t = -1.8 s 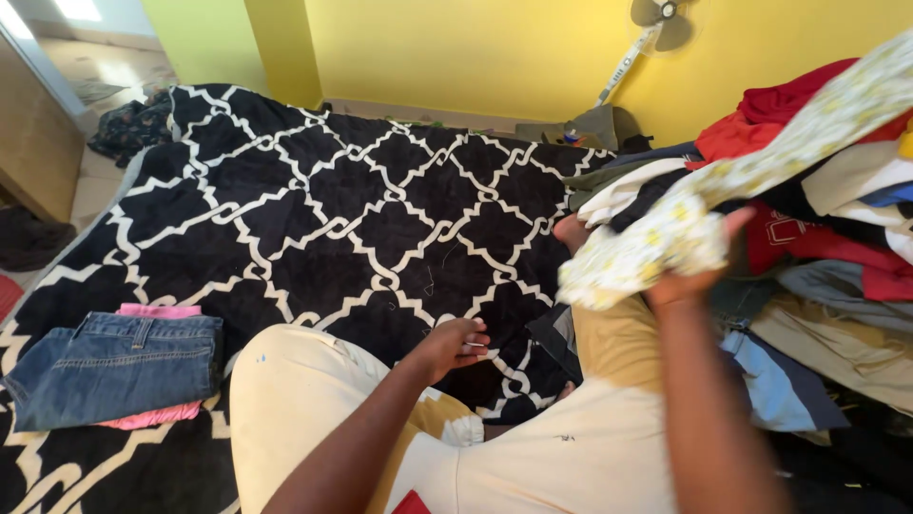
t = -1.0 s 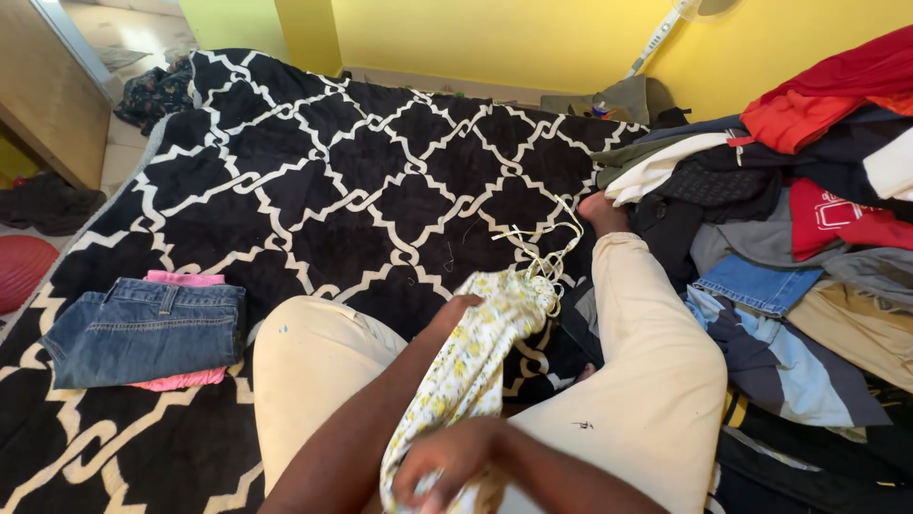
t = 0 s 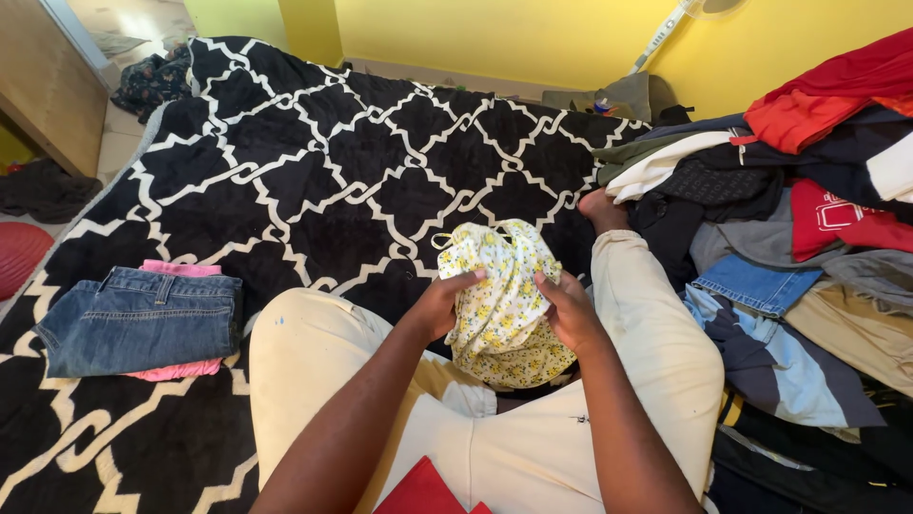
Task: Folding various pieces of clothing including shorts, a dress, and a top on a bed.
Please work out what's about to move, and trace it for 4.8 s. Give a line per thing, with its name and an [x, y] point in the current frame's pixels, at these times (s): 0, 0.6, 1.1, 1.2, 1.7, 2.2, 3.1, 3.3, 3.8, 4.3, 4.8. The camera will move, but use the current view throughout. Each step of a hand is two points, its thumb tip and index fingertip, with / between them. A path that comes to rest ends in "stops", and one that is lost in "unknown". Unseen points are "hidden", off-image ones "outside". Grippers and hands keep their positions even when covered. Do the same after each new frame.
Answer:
white dress with yellow floral print: [502, 300] [504, 298] [500, 302] [497, 304] [496, 308] [493, 300] [484, 309] [489, 306] [490, 301] [496, 299] [493, 318]
left hand: [478, 276]/[484, 264] [457, 289]/[451, 257] [463, 277]/[472, 255] [461, 278]/[469, 260] [453, 270]/[465, 257] [419, 247]/[429, 243] [408, 242]/[412, 240] [416, 247]/[415, 244] [422, 253]/[405, 220] [415, 248]/[411, 216] [415, 268]/[415, 228]
right hand: [538, 271]/[529, 270] [541, 292]/[547, 272] [544, 277]/[549, 260] [543, 276]/[542, 273] [532, 282]/[540, 264] [586, 271]/[585, 260] [577, 259]/[561, 255] [588, 258]/[570, 253] [587, 251]/[565, 248] [594, 249]/[574, 248] [539, 285]/[541, 278]

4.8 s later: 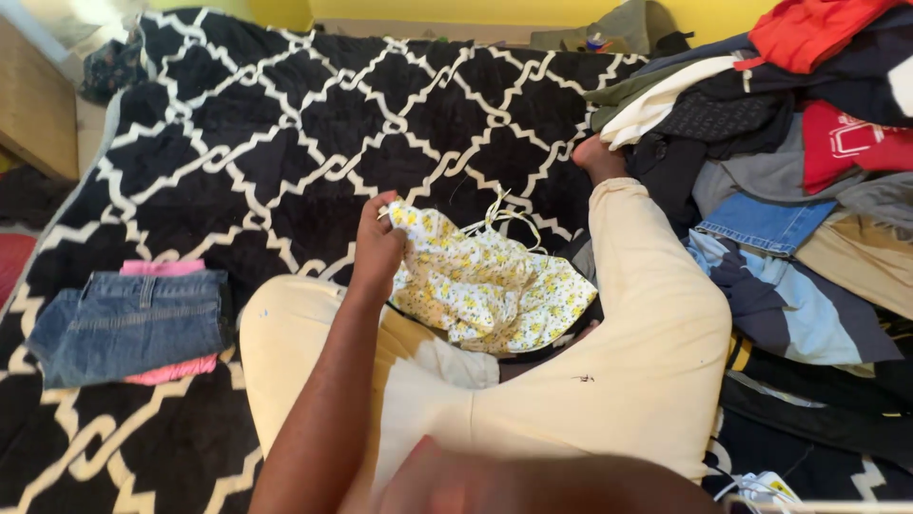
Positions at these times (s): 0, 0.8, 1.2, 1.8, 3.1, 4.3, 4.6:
white dress with yellow floral print: [485, 286] [483, 291] [485, 287] [483, 287] [499, 268] [491, 65] [512, 43]
left hand: [397, 242]/[393, 198] [403, 250]/[400, 205] [405, 249]/[404, 203] [403, 245]/[403, 201] [420, 233]/[401, 209] outside outside
right hand: [532, 246]/[533, 237] [594, 141]/[605, 136] [595, 144]/[601, 140] [593, 146]/[596, 142] [585, 210]/[573, 196] outside outside

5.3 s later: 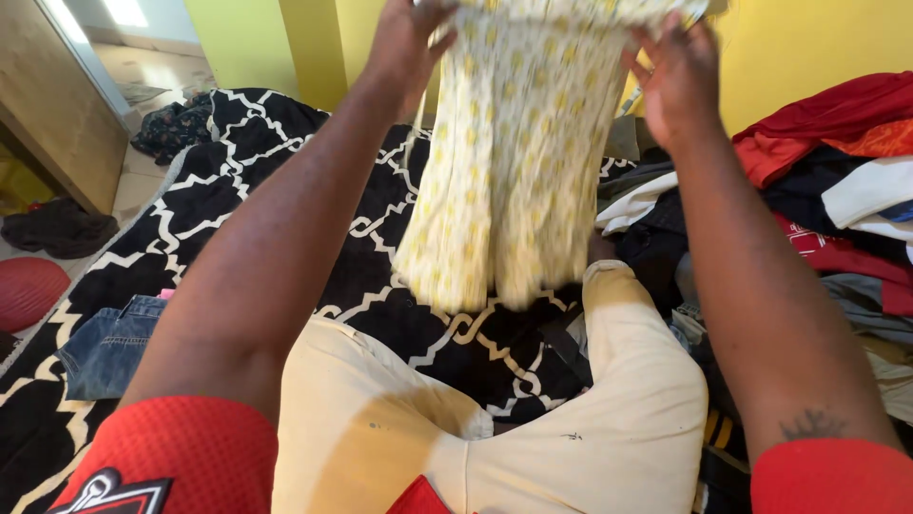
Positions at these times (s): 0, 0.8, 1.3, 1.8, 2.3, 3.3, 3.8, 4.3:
white dress with yellow floral print: [521, 143] [476, 273] [479, 273] [478, 256] [477, 259] [480, 264] stops
left hand: outside [402, 348]/[413, 341] [417, 341]/[416, 338] [420, 260]/[418, 252] [421, 316]/[408, 317] [419, 322]/[401, 307] [421, 331]/[397, 318] [416, 308]/[407, 298]
right hand: [667, 24]/[661, 18] [547, 338]/[548, 333] [531, 356]/[532, 347] [541, 302]/[548, 279] [514, 326]/[529, 317] [522, 351]/[533, 345] [525, 355]/[538, 347] [535, 333]/[546, 330]

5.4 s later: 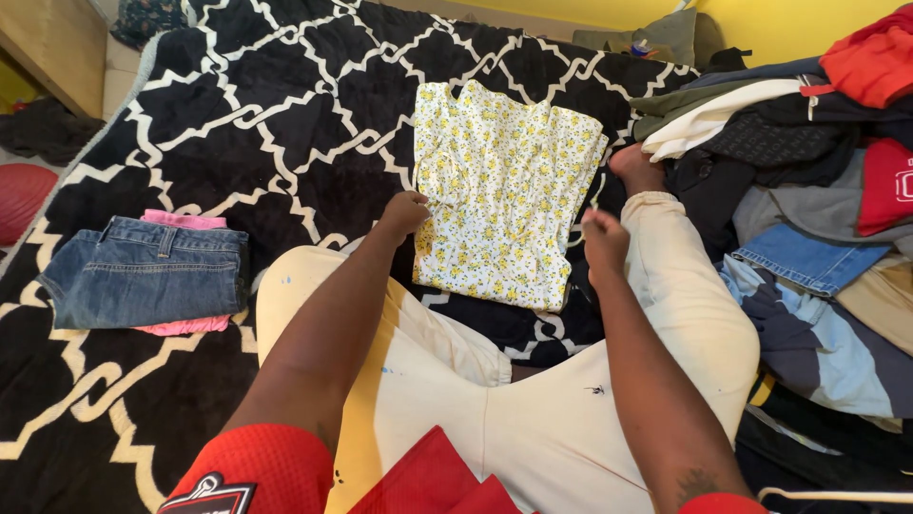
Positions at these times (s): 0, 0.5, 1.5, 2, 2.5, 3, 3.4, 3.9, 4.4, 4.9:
white dress with yellow floral print: [501, 194] [496, 197] [502, 197] [496, 198] [498, 197] [500, 196] [507, 190] [511, 191] [514, 186] [522, 183]
left hand: [428, 217]/[431, 206] [418, 198]/[420, 190] [432, 227]/[402, 200] [425, 247]/[400, 231] [422, 256]/[411, 237] [442, 258]/[416, 248] [466, 242]/[449, 230] [462, 221]/[458, 232] [443, 164]/[423, 171] [468, 104]/[456, 88]
right hand: [583, 217]/[584, 213] [545, 189]/[534, 180] [555, 245]/[549, 236] [542, 265]/[561, 252] [543, 267]/[562, 254] [542, 273]/[569, 273] [489, 282]/[496, 240] [472, 263]/[474, 235] [461, 253]/[461, 254] [486, 252]/[484, 255]

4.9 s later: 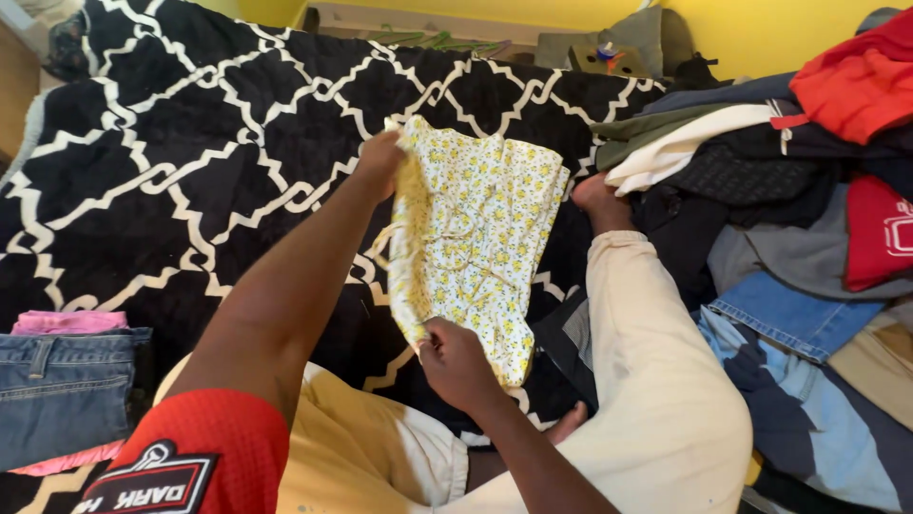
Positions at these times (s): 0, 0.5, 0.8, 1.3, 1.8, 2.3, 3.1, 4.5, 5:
white dress with yellow floral print: [471, 243] [502, 257] [500, 267] [497, 257] [492, 261] [495, 259] [492, 263] [475, 344] [477, 340]
left hand: [408, 150]/[395, 132] [504, 199]/[509, 175] [416, 291]/[414, 282] [473, 355]/[457, 334] [453, 349]/[441, 322] [454, 355]/[440, 326] [478, 345]/[463, 326] [469, 393]/[487, 386] [462, 441]/[474, 381]
right hand: [427, 342]/[425, 345] [522, 383]/[529, 372] [498, 385]/[545, 339] [506, 364]/[525, 344] [496, 361]/[519, 345] [492, 332]/[492, 317] [508, 345]/[523, 328] [470, 455]/[462, 408] [490, 433]/[481, 383]

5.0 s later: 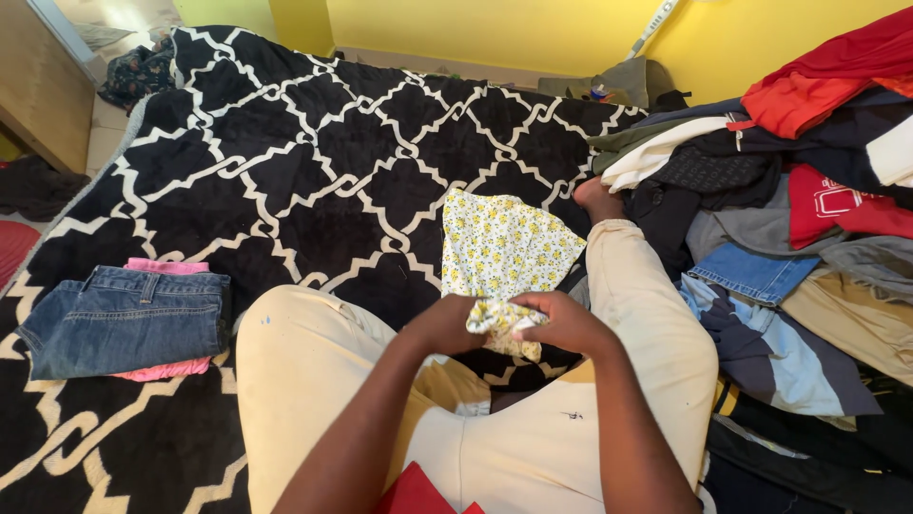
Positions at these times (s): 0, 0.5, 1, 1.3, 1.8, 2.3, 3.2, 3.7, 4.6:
white dress with yellow floral print: [505, 268] [499, 283] [493, 286] [497, 285] [490, 287] [490, 289] [494, 285] [494, 286] [485, 289]
left hand: [492, 347]/[500, 308] [469, 396]/[493, 386] [468, 400]/[491, 388] [466, 400]/[491, 389] [466, 402]/[491, 389] [465, 403]/[491, 389] [470, 403]/[490, 391] [471, 401]/[491, 393] [474, 397]/[493, 388]
right hand: [516, 333]/[507, 304] [539, 254]/[573, 261] [521, 247]/[542, 247] [551, 252]/[571, 238] [506, 245]/[508, 225] [516, 272]/[510, 250] [537, 269]/[539, 266] [539, 268]/[559, 268] [505, 264]/[512, 234]

